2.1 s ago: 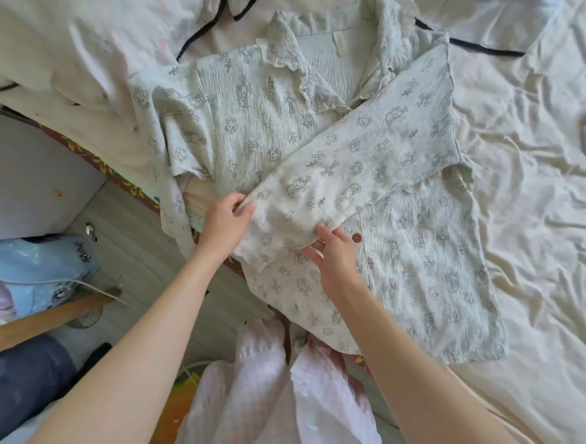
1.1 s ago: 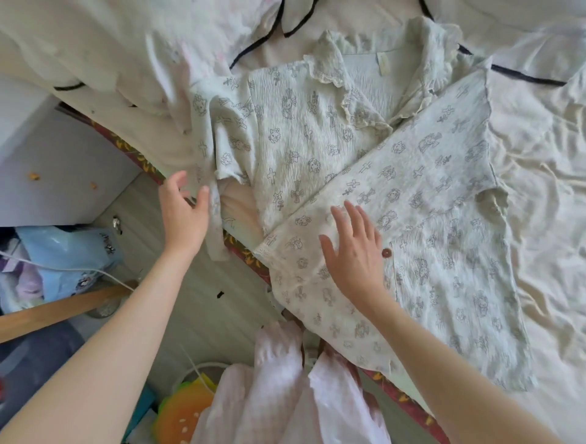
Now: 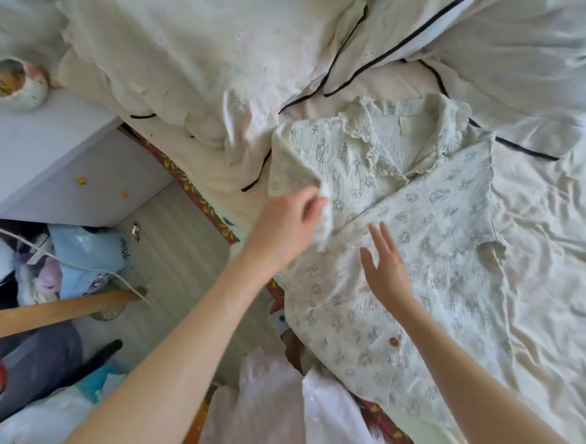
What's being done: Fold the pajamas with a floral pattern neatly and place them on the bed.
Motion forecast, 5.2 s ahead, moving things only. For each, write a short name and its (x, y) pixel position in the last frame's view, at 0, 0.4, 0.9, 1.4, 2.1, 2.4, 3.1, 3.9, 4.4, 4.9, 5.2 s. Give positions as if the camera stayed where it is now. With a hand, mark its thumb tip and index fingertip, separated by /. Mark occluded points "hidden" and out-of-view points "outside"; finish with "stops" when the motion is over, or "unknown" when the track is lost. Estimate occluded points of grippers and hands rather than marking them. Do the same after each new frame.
pale patterned pajama top: (389, 240) (393, 241) (396, 251) (405, 251) (407, 249) (397, 251) (392, 248) (394, 243) (400, 241) (391, 240) (393, 242)
left hand: (327, 198)/(331, 210) (313, 273)/(302, 241) (354, 291)/(355, 295) (381, 311)/(373, 319) (432, 305)/(436, 310) (375, 284)/(355, 283) (282, 258)/(278, 261) (383, 250)/(371, 247) (427, 279)/(423, 281) (429, 288)/(420, 286) (418, 293)/(418, 297)
right hand: (361, 247)/(370, 220) (370, 293)/(372, 265) (374, 284)/(362, 287) (427, 301)/(424, 305) (471, 272)/(471, 285) (454, 275)/(460, 263) (405, 254)/(406, 242) (451, 259)/(456, 269) (501, 274)/(501, 280) (486, 290)/(488, 292) (490, 293)/(493, 290)

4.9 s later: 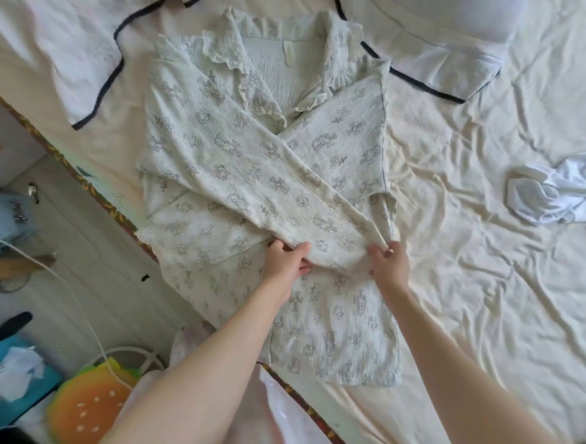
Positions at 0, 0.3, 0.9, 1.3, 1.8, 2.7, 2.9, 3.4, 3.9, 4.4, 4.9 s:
pale patterned pajama top: (275, 192) (276, 194) (258, 207) (229, 183) (232, 181) (271, 215) (271, 216) (272, 224) (266, 230) (266, 152) (270, 128)
left hand: (307, 243)/(301, 242) (294, 249)/(294, 253) (134, 178)/(140, 178) (146, 168)/(145, 160) (142, 162)/(145, 167) (179, 298)/(175, 302) (160, 326)/(161, 334) (142, 337)/(145, 347) (76, 253)/(78, 252) (133, 170)/(134, 169) (92, 42)/(95, 45)
right hand: (372, 244)/(376, 247) (375, 247)/(382, 244) (246, 128)/(260, 119) (155, 37)/(171, 59) (162, 33)/(175, 49) (311, 289)/(316, 264) (335, 314)/(338, 290) (383, 318)/(387, 334) (421, 250)/(425, 266) (385, 167)/(386, 183) (422, 82)/(427, 85)

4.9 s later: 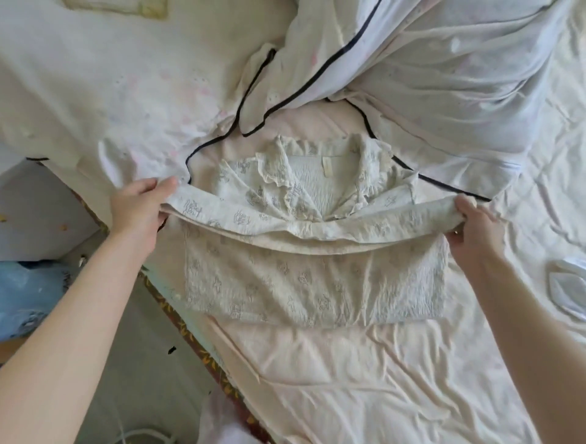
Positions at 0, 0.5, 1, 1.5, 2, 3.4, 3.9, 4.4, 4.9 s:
pale patterned pajama top: (316, 243) (313, 237) (311, 236) (313, 224) (309, 222) (330, 230) (387, 233) (378, 229) (377, 229)
left hand: (176, 181)/(177, 183) (231, 192)/(237, 151) (251, 162)/(245, 158) (239, 134)/(232, 127) (280, 253)/(280, 226) (218, 264)/(198, 249) (437, 295)/(445, 267) (329, 319)/(349, 285) (347, 286)/(333, 283)
right hand: (453, 200)/(458, 204) (412, 200)/(415, 156) (406, 168)/(412, 163) (430, 137)/(433, 134) (329, 253)/(328, 226) (314, 296)/(312, 271) (466, 275)/(442, 278) (431, 289)/(434, 289) (422, 294)/(420, 292)

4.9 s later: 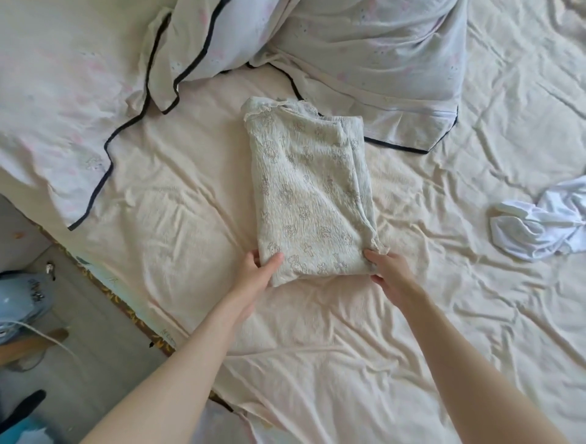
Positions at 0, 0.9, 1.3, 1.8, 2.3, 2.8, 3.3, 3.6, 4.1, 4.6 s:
pale patterned pajama top: (311, 194) (281, 278) (288, 238) (294, 228) (292, 221) (284, 228) (287, 226) (286, 227) (289, 287) outside
left hand: (282, 253)/(273, 253) (226, 307)/(217, 307) (262, 233)/(254, 220) (248, 195)/(235, 195) (279, 213)/(285, 191) (277, 225)/(276, 194) (252, 210)/(237, 175) (263, 222)/(245, 176) (259, 279)/(253, 218) outside
right hand: (363, 253)/(363, 251) (342, 322)/(348, 298) (346, 222)/(337, 232) (356, 211)/(354, 221) (309, 229)/(310, 206) (293, 225)/(306, 204) (321, 242)/(339, 222) (312, 242)/(334, 215) (325, 311)/(350, 275) outside

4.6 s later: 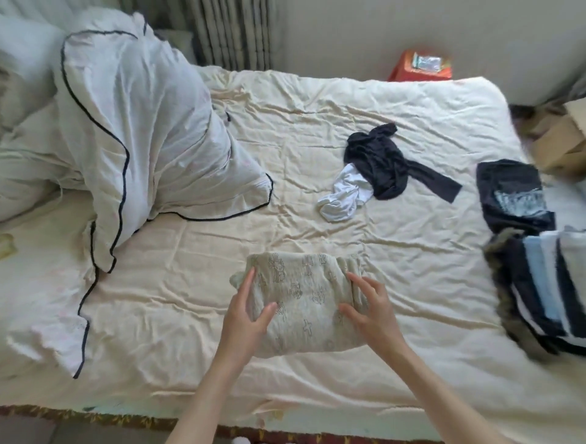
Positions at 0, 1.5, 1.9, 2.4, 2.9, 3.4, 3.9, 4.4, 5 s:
pale patterned pajama top: (304, 302) outside outside outside outside outside outside (532, 185) (543, 179)
left hand: (277, 301)/(253, 262) outside outside outside outside outside outside (539, 196)/(518, 198) (562, 187)/(535, 181)
right hand: (341, 307)/(345, 271) outside outside outside outside outside outside (533, 170)/(521, 168) (552, 176)/(525, 175)

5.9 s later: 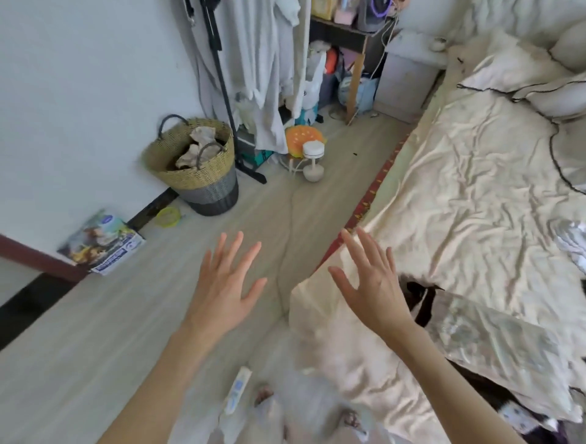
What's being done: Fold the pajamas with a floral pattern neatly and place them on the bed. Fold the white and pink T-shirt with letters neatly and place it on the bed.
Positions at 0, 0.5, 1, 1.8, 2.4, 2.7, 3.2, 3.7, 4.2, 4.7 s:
white T-shirt: (571, 238) (571, 238) (571, 238) (571, 238) (571, 238) (571, 238) outside (581, 212) (513, 144) (480, 144)
left hand: (264, 277)/(258, 245) (212, 206)/(211, 193) (248, 101)/(249, 96) (362, 44)/(373, 33) (470, 78)/(478, 88) (499, 129)/(516, 129) (477, 178)/(501, 177) (492, 172)/(502, 176) (487, 111)/(493, 110) (463, 111)/(459, 114)
right hand: (332, 265)/(341, 232) (299, 208)/(311, 188) (301, 107)/(314, 98) (395, 31)/(414, 35) (494, 119)/(516, 124) (530, 169)/(547, 179) (566, 223)/outside (532, 188)/(534, 190) (488, 121)/(489, 127) (457, 141)/(468, 138)

